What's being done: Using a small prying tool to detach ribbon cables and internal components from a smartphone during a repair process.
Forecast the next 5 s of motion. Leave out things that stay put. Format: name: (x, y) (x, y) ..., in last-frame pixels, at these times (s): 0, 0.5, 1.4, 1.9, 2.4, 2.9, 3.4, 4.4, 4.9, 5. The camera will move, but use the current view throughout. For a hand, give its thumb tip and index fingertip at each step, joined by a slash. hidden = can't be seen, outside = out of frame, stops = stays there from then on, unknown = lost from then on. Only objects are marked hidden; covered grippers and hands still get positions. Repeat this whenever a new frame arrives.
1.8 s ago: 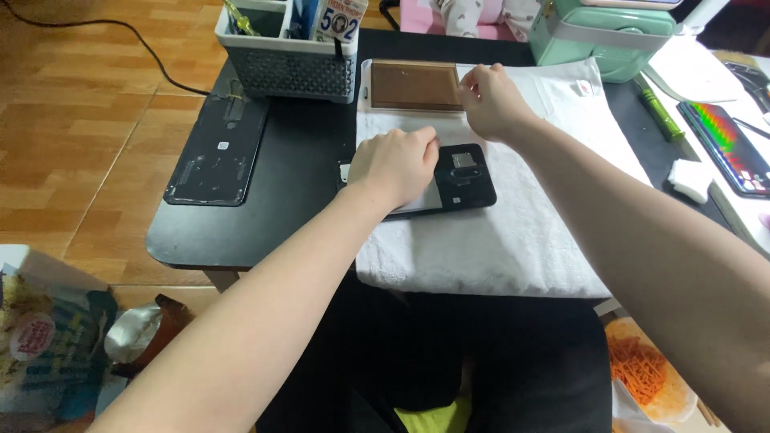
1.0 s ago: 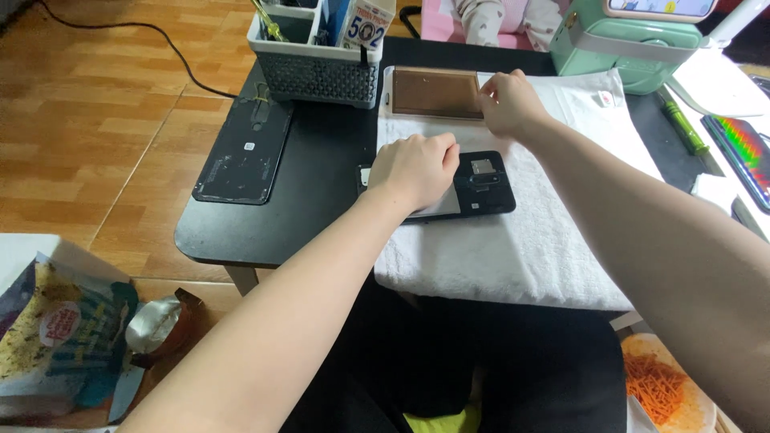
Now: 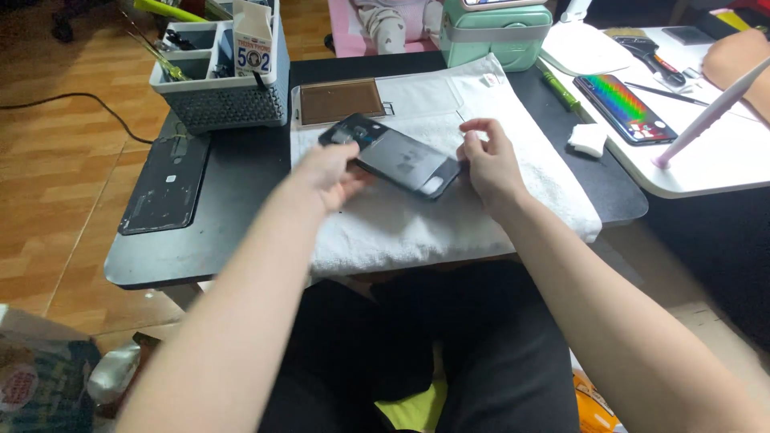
opened black smartphone with exposed battery: (390, 156) (395, 159) (377, 173) (390, 173) stops
small thin metal screwdriver tool: (464, 154) (466, 134) (384, 165) (459, 147) (451, 153) (440, 148) stops
left hand: (356, 138)/(354, 149) (382, 160)/(362, 170) (309, 157)/(324, 131) (321, 168)/(331, 145) (329, 165)/(335, 149) (428, 160)/(426, 148) (427, 158)/(423, 152) (428, 160)/(423, 149) (430, 160)/(427, 150) (431, 162)/(433, 156)
right hand: (471, 133)/(463, 128) (467, 124)/(474, 116) (367, 144)/(393, 162) (456, 121)/(461, 149) (445, 128)/(451, 156) (441, 138)/(453, 156) (445, 148)/(451, 152) (441, 152)/(433, 136) stops

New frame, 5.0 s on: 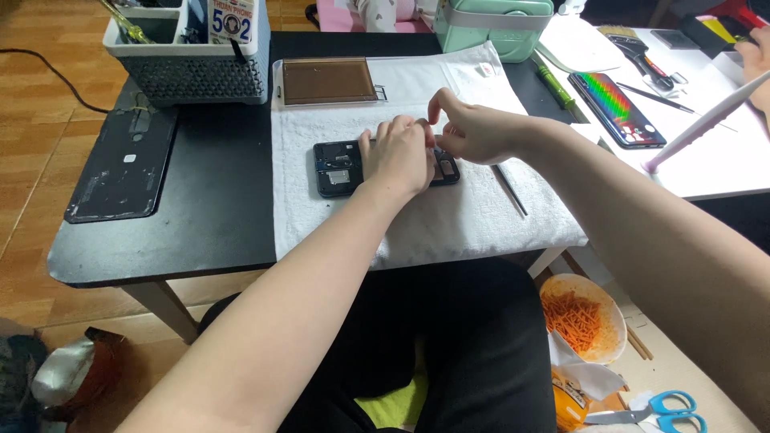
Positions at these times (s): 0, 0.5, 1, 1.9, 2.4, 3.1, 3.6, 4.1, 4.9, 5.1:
small thin metal screwdriver tool: (436, 136) (439, 138) (435, 137) (437, 138) (437, 137) (440, 136) (478, 161) (487, 163) (488, 158) (484, 155)
left hand: (427, 154)/(428, 148) (426, 166)/(436, 152) (428, 162)/(436, 153) (428, 165)/(436, 153) (429, 166)/(437, 154) (426, 164)/(439, 157) (438, 157)/(444, 163) (438, 159)/(436, 150) (360, 86)/(364, 77) (364, 86)/(368, 83)
right hand: (437, 143)/(436, 127) (445, 151)/(435, 130) (428, 144)/(429, 132) (443, 151)/(424, 129) (434, 148)/(419, 113) (447, 150)/(424, 121) (470, 165)/(466, 136) (473, 165)/(472, 139) (478, 161)/(476, 143) (474, 159)/(478, 154)

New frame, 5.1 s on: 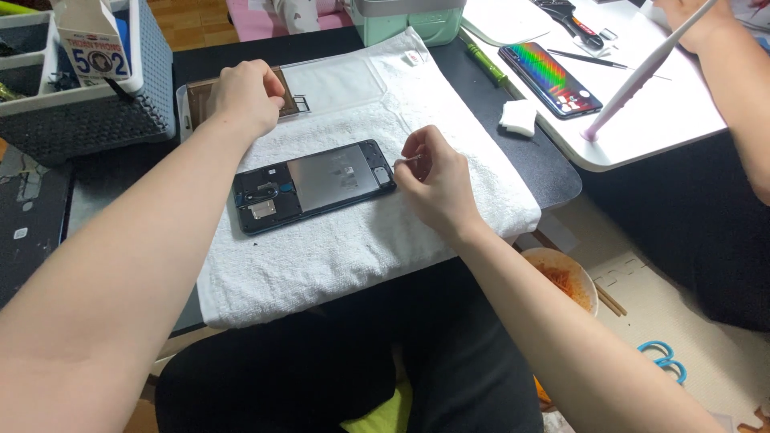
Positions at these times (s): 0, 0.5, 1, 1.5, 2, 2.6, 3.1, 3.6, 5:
small thin metal screwdriver tool: (411, 160) (399, 167) (399, 170) (384, 157) (383, 166) (378, 168) (384, 166) (374, 162) (376, 163)
left hand: (280, 100)/(283, 96) (358, 153)/(364, 143) (370, 160)/(372, 152) (359, 160)/(354, 136) (358, 162)/(358, 142) (369, 177)/(386, 183) (370, 176)/(391, 180) (368, 175)/(384, 168) (368, 174)/(389, 173)
right hand: (402, 165)/(405, 160) (396, 149)/(399, 167) (390, 147)/(398, 165) (384, 149)/(402, 169) (385, 170)/(393, 173) (380, 163)/(404, 171) (389, 162)/(389, 160) (391, 174)/(373, 158) (387, 183)/(375, 163)

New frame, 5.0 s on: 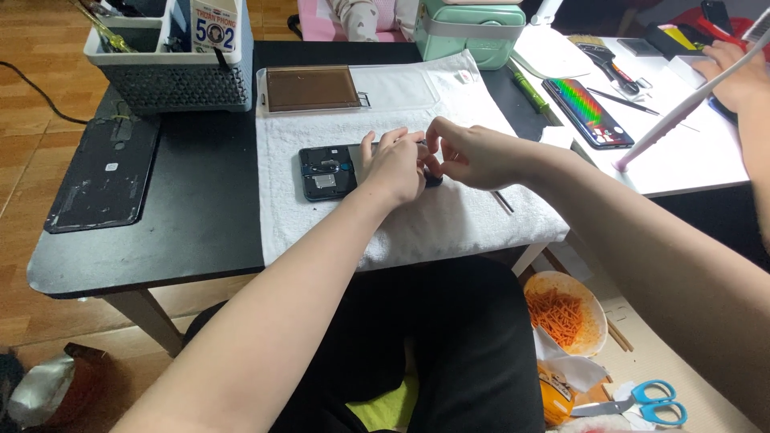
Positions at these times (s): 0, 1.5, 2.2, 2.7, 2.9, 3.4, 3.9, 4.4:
small thin metal screwdriver tool: (434, 155) (455, 176) (466, 180) stops
left hand: (417, 169)/(436, 171) (440, 170)/(439, 173) (453, 179)/(441, 169) (451, 169)/(441, 166) (449, 168)/(438, 167) (445, 181)/(443, 172) (453, 174)/(447, 166) (447, 180)/(451, 170)
right hand: (441, 174)/(432, 155) (460, 182)/(454, 174) (469, 180)/(462, 176) (470, 181)/(468, 163) (468, 177)/(464, 171) stops

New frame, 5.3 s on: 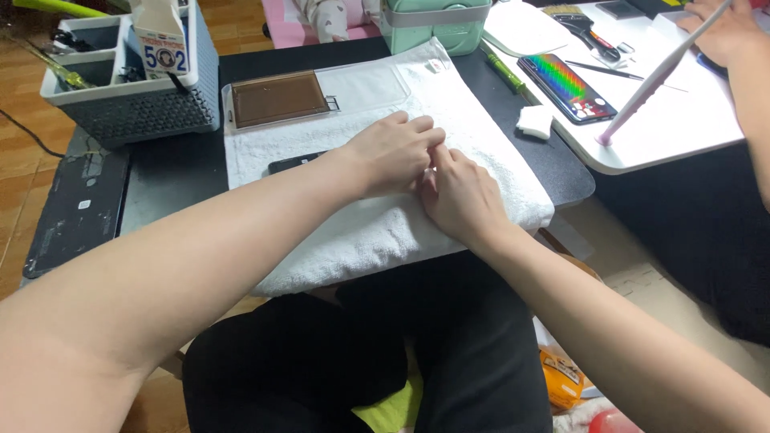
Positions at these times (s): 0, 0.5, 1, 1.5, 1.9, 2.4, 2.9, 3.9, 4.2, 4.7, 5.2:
small thin metal screwdriver tool: hidden hidden hidden hidden hidden (423, 166) (420, 157) (407, 144) (407, 140) (400, 136) (400, 138)
left hand: (423, 172)/(417, 165) (410, 178)/(415, 167) (417, 167)/(411, 167) (403, 173)/(405, 171) (409, 165)/(407, 166) (329, 115)/(333, 115) (315, 98)/(303, 98) (377, 148)/(371, 142) (378, 148)/(372, 143) (376, 149)/(373, 145) (375, 149)/(376, 135)
right hand: (426, 181)/(431, 165) (435, 178)/(431, 164) (437, 179)/(433, 158) (431, 179)/(426, 162) (433, 179)/(429, 163) (444, 180)/(429, 165) (434, 161)/(422, 173) (400, 128)/(404, 131) (404, 117)/(405, 134) (394, 119)/(405, 131) (403, 125)/(394, 120)

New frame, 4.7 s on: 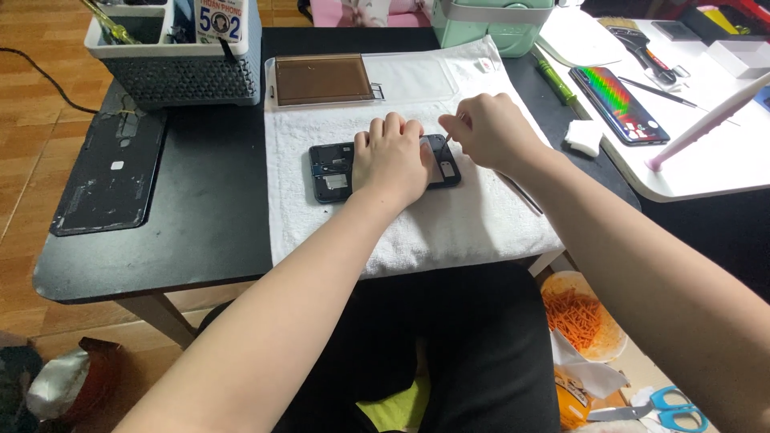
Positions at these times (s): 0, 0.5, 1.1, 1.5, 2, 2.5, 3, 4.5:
left hand: (424, 147)/(419, 142) (423, 147)/(425, 133) (422, 155)/(435, 145) (422, 155)/(439, 144) (419, 158)/(440, 141) stops
right hand: (448, 119)/(455, 133) (457, 126)/(445, 119) (446, 125)/(429, 107) (453, 133)/(433, 107) (452, 130)/(438, 105) (453, 128)/(436, 106) (455, 129)/(439, 109) (447, 131)/(441, 120)

